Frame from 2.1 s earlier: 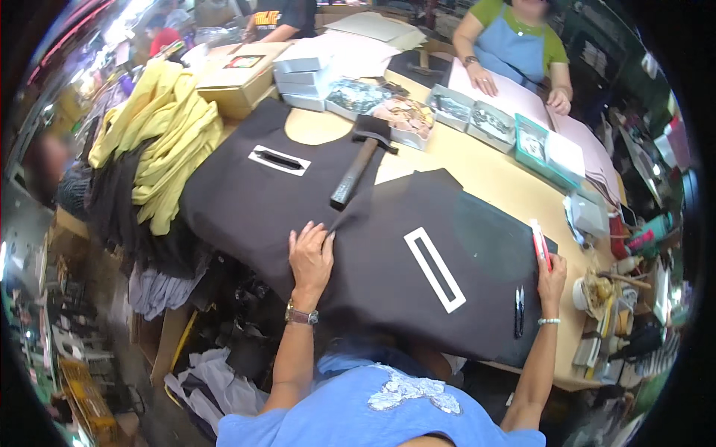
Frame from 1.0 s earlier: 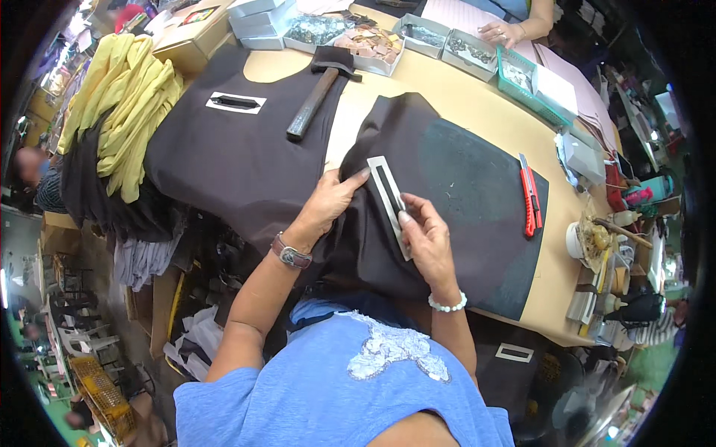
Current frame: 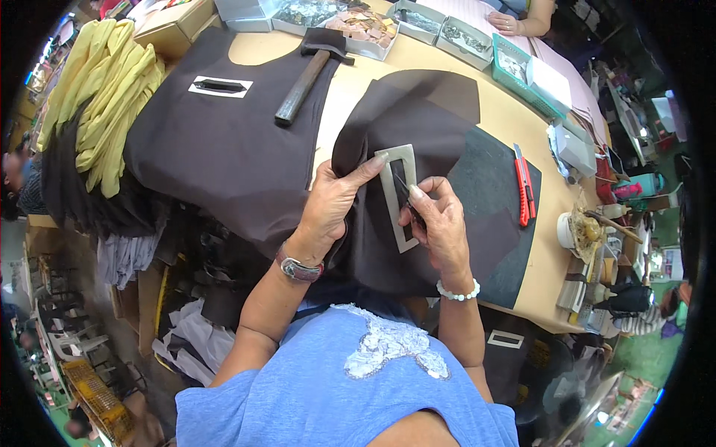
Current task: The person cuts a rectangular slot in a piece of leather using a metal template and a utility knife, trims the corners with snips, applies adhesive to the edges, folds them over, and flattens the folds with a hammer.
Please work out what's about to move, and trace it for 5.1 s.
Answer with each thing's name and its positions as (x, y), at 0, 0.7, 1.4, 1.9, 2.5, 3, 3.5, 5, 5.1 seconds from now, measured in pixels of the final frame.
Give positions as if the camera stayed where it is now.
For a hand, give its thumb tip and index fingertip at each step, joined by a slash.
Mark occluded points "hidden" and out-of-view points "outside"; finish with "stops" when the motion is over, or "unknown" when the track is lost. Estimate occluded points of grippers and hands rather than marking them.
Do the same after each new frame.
dark brown leather panel with pale rectangular slot frame: (408, 173) (410, 180) (420, 189) (427, 180) (430, 186) (435, 196) (423, 198) (292, 172) (330, 180)
black thread snips: (412, 203) (414, 198) (411, 215) (419, 195) (451, 226) (432, 225) hidden (450, 243) (432, 240)
left hand: (379, 163)/(382, 155) (389, 176)/(389, 166) (393, 179)/(396, 172) (402, 187)/(400, 195) (408, 179)/(411, 181) (415, 198)/(420, 191) (409, 189)/(409, 179) (358, 141)/(354, 137) (412, 168)/(412, 155)
right hand: (413, 187)/(417, 189) (416, 186)/(421, 190) (424, 205)/(422, 212) (429, 207)/(433, 212) (436, 221)/(446, 199) (437, 210)/(432, 195) (475, 169)/(467, 160) (473, 223)/(463, 202) (452, 225)/(438, 204)

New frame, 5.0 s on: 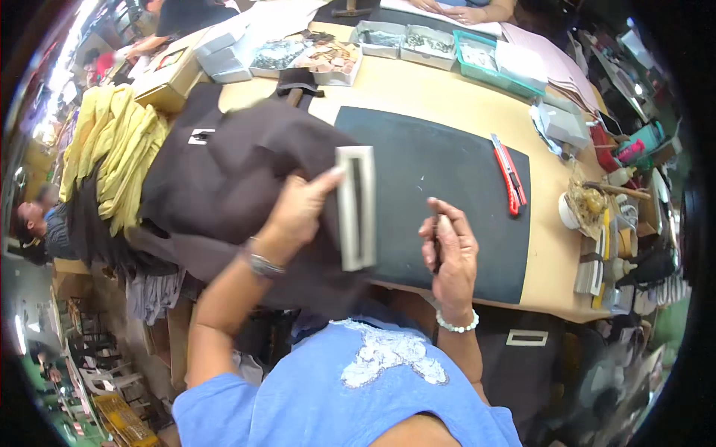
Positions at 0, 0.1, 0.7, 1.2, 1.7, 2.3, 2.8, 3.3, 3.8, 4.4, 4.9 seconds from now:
dark brown leather panel with pale rectangular slot frame: (274, 201) (304, 203) (322, 203) (317, 208) (314, 211) (324, 217) (326, 213) (335, 207) (344, 210) stops
black thread snips: (436, 246) (415, 245) (405, 239) (403, 234) (401, 232) (396, 237) (402, 232) (408, 226) (451, 231) (492, 236) (492, 236)
left hand: (325, 165)/(325, 162) (375, 179)/(377, 167) (374, 195)/(373, 185) (373, 201)/(371, 189) (374, 206)/(374, 196) (373, 202)/(374, 198) (382, 207)/(385, 210) (390, 207)/(394, 198) (390, 208)/(393, 198) (394, 214)/(396, 203) (393, 214)/(398, 205)
right hand: (445, 220)/(433, 202) (422, 226)/(407, 208) (409, 221)/(409, 222) (407, 217)/(410, 220) (402, 221)/(411, 221) (409, 230)/(405, 236) (411, 224)/(415, 227) (418, 222)/(420, 225) (460, 227)/(468, 208) (419, 225)/(414, 213) (408, 207)/(418, 201)

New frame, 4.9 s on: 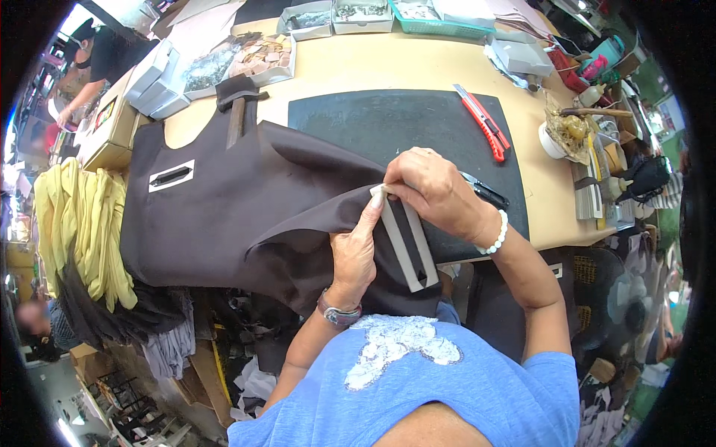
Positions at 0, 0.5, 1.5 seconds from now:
dark brown leather panel with pale rectangular slot frame: (330, 215) (318, 219) (335, 232)
left hand: (377, 200)/(379, 188) (371, 209)/(375, 196) (371, 292)/(377, 273)
right hand: (391, 189)/(400, 180) (378, 193)/(370, 171) (413, 230)/(404, 203)

